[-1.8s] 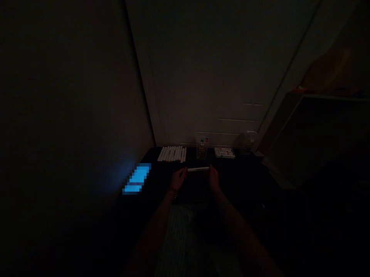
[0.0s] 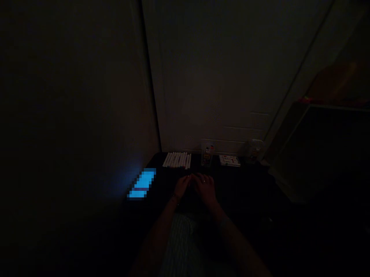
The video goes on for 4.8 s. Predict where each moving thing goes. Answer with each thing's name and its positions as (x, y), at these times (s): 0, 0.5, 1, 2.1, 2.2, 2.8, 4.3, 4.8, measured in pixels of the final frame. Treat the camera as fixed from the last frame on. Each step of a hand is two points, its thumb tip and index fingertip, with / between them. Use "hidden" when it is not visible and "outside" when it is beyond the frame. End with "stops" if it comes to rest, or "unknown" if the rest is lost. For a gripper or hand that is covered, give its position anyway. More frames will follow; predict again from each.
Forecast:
white marker pen: (204, 164) (210, 148) hidden hidden hidden hidden hidden hidden
white marker pen: (190, 161) (190, 161) (190, 161) (190, 161) (190, 161) (190, 161) (189, 160) (196, 166)
right hand: (197, 183)/(196, 174) (211, 150)/(212, 146) (211, 141)/(212, 140) (198, 179)/(195, 178) (195, 181)/(193, 181) (194, 180)/(192, 181) (190, 169)/(189, 165) (199, 173)/(196, 168)

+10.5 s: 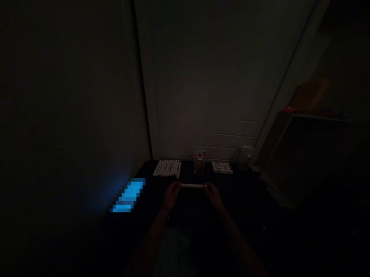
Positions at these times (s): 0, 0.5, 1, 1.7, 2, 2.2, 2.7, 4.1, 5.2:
left hand: (181, 185)/(182, 183) (182, 185)/(182, 185) (182, 185)/(183, 190) stops

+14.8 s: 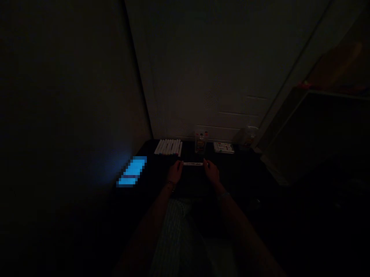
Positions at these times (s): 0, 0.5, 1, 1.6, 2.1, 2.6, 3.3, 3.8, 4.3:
white marker pen: (193, 164) (193, 164) (193, 164) (194, 163) (195, 156) (193, 165) stops
right hand: (205, 161)/(204, 166) (205, 161)/(204, 166) (205, 161)/(204, 166) (207, 162)/(208, 159) (191, 163)/(189, 164) (198, 165)/(197, 166) (207, 161)/(203, 164) (206, 162)/(205, 167) unknown

